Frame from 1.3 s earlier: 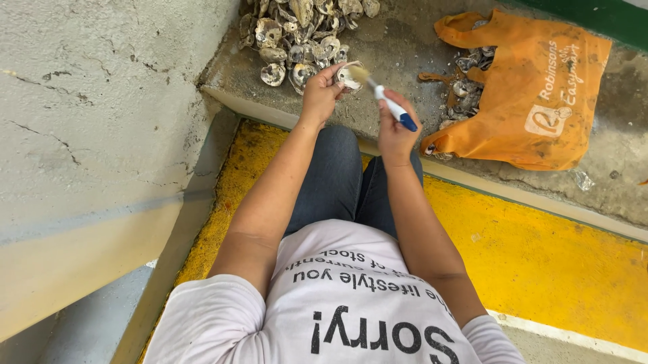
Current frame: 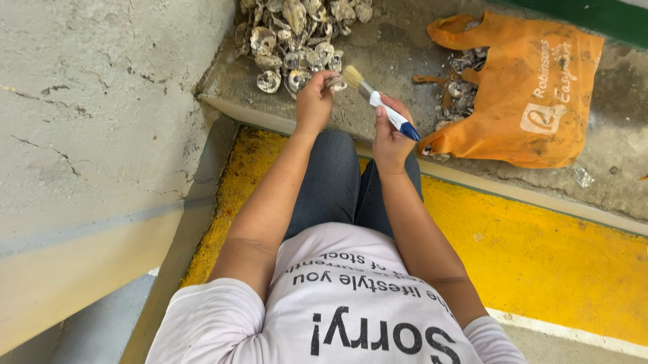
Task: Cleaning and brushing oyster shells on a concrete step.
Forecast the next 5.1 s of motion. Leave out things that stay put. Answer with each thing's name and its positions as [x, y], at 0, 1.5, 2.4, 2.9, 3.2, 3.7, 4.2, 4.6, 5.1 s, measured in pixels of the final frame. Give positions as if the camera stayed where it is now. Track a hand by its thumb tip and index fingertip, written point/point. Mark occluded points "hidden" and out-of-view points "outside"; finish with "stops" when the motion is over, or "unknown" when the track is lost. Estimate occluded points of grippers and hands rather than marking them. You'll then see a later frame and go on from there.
paintbrush with white and blue handle: [381, 103] [376, 106] [369, 112] [395, 110] [387, 117] [394, 121] [395, 122] [400, 116] [394, 116]
white oyster shell with a dark spot: [336, 83] [335, 88] [336, 92] [337, 96] [345, 103] [351, 107] stops
left hand: [332, 90]/[337, 74] [332, 99]/[327, 62] [335, 101]/[335, 68] [333, 105]/[332, 74] [348, 112]/[349, 89] [353, 117]/[352, 99] [342, 115]/[344, 72] [341, 109]/[347, 78] [342, 108]/[349, 78]
right hand: [378, 108]/[382, 99] [373, 110]/[375, 102] [369, 115]/[371, 108] [391, 111]/[393, 105] [385, 119]/[387, 113] [392, 124]/[394, 118] [396, 122]/[398, 116] stops

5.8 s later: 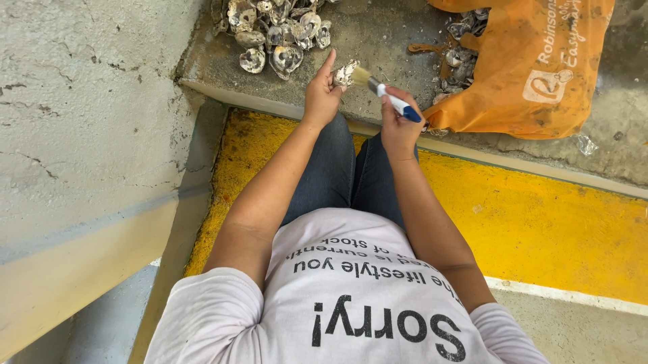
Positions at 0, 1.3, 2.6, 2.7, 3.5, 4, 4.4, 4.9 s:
paintbrush with white and blue handle: [386, 93] [389, 93] [396, 95] [387, 98] [369, 97] [385, 84] stops
left hand: [345, 87]/[333, 49] [345, 84]/[342, 55] [338, 87]/[343, 61] [336, 88]/[342, 63] [329, 61]/[346, 64] [330, 62]/[345, 68] [333, 67]/[347, 69] [324, 66]/[340, 61]
right hand: [383, 98]/[385, 89] [382, 101]/[385, 92] [389, 100]/[392, 92] [386, 101]/[390, 93] [369, 100]/[373, 92] [378, 90]/[381, 84] [380, 85]/[384, 76] [387, 84]/[390, 77]

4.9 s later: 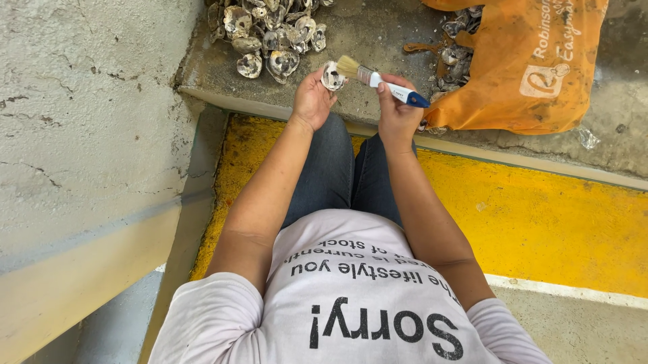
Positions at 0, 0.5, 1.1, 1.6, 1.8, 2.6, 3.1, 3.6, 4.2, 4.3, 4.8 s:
paintbrush with white and blue handle: [382, 83] [398, 81] [384, 87] [375, 90] [383, 88] [384, 86] [379, 82] [360, 100] [382, 85] [374, 87] [399, 80]
white oyster shell with a dark spot: [333, 76] [333, 77] [332, 70] [331, 66] [333, 67] [343, 74] [345, 73] [345, 69] [344, 71] [347, 70] [337, 68]
left hand: [321, 69]/[337, 63] [318, 69]/[338, 63] [319, 62]/[339, 58] [318, 60]/[336, 58] [317, 59]/[336, 55] [336, 63]/[352, 70] [334, 60]/[354, 67] [334, 58]/[354, 64] [335, 64]/[349, 67] [337, 63]/[350, 65] [342, 84]/[330, 37]
right hand: [383, 84]/[385, 77] [393, 81]/[395, 74] [381, 90]/[384, 82] [372, 96]/[374, 88] [377, 92]/[379, 85] [378, 88]/[381, 80] [375, 89]/[379, 79] [361, 102]/[362, 95] [378, 89]/[381, 81] [373, 90]/[376, 82] [393, 85]/[397, 77]

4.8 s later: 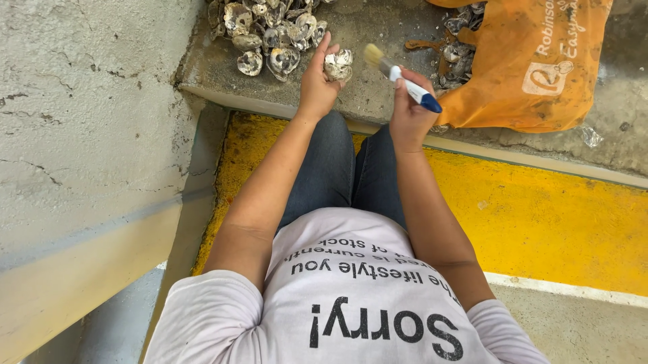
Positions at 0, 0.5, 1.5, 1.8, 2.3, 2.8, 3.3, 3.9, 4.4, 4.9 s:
paintbrush with white and blue handle: [401, 78] [379, 81] [377, 83] [374, 88] [388, 84] [371, 93] [390, 85] [374, 83] [395, 79] [374, 88]
left hand: [343, 82]/[330, 35] [344, 86]/[329, 37] [342, 84]/[340, 42] [342, 80]/[341, 38] [345, 78]/[338, 44] [341, 78]/[336, 45] [339, 80]/[337, 47] [346, 76]/[338, 32] [329, 76]/[328, 28] [337, 78]/[325, 32]
right hand: [395, 82]/[398, 74] [379, 84]/[382, 76] [376, 86]/[380, 77] [374, 90]/[377, 82] [381, 89]/[385, 81] [373, 97]/[376, 89] [385, 91]/[388, 82] [371, 88]/[374, 80] [389, 84]/[392, 75] [378, 89]/[381, 80]

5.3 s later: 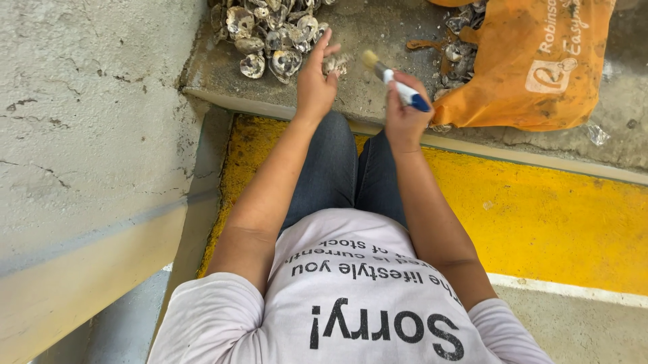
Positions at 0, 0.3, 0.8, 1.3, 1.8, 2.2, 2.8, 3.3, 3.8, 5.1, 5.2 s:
paintbrush with white and blue handle: [394, 80] [380, 79] [397, 76] [387, 81] [399, 79] [386, 82] [385, 85] [377, 85] [385, 81] [398, 109] [401, 108]
left hand: [339, 73]/[330, 35] [330, 75]/[316, 31] [327, 74]/[325, 33] [334, 78]/[332, 44] [334, 71]/[332, 50] [328, 65]/[330, 56] [328, 67]/[328, 59] [342, 84]/[340, 48] [336, 83]/[341, 61] outside outside
right hand: [386, 89]/[389, 79] [381, 81]/[384, 74] [393, 75]/[395, 69] [393, 77]/[393, 73] [395, 80]/[397, 74] [381, 87]/[385, 79] [381, 89]/[384, 82] [374, 89]/[377, 80] [382, 86]/[386, 78] [395, 104]/[396, 100] [393, 105]/[394, 100]

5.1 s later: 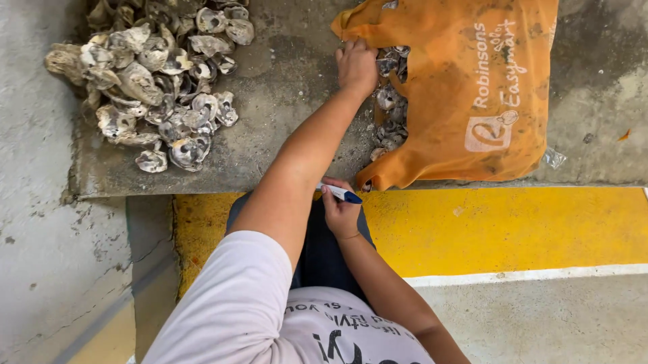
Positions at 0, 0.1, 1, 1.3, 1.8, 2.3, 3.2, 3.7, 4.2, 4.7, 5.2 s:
paintbrush with white and blue handle: [329, 189] [331, 188] [399, 112] [474, 85] [457, 112] [431, 97] [403, 117] [506, 111] [433, 141] [369, 168] [352, 164]
grey and white oyster shell: hidden hidden [292, 120] [279, 150] [293, 155] [289, 155] [291, 154] [285, 155] [292, 143] [303, 150] [301, 148]
orange shopping bag: [468, 89] [468, 89] [468, 89] [468, 89] [459, 129] [455, 135] [450, 132] [466, 143] [447, 161] stops
left hand: [370, 60]/[378, 54] [368, 61]/[374, 55] [285, 127]/[284, 115] [270, 157]/[268, 149] [283, 163]/[282, 154] [279, 162]/[279, 153] [282, 160]/[281, 151] [274, 161]/[275, 153] [282, 150]/[282, 141] [290, 151]/[293, 145] [289, 150]/[291, 144]
right hand: [325, 185]/[325, 180] [323, 186]/[323, 181] [397, 122]/[403, 108] [473, 88]/[486, 73] [431, 123]/[442, 107] [420, 94]/[433, 91] [396, 131]/[394, 120] [500, 108]/[488, 104] [432, 140]/[445, 120] [359, 164]/[365, 163] [339, 160]/[340, 152]

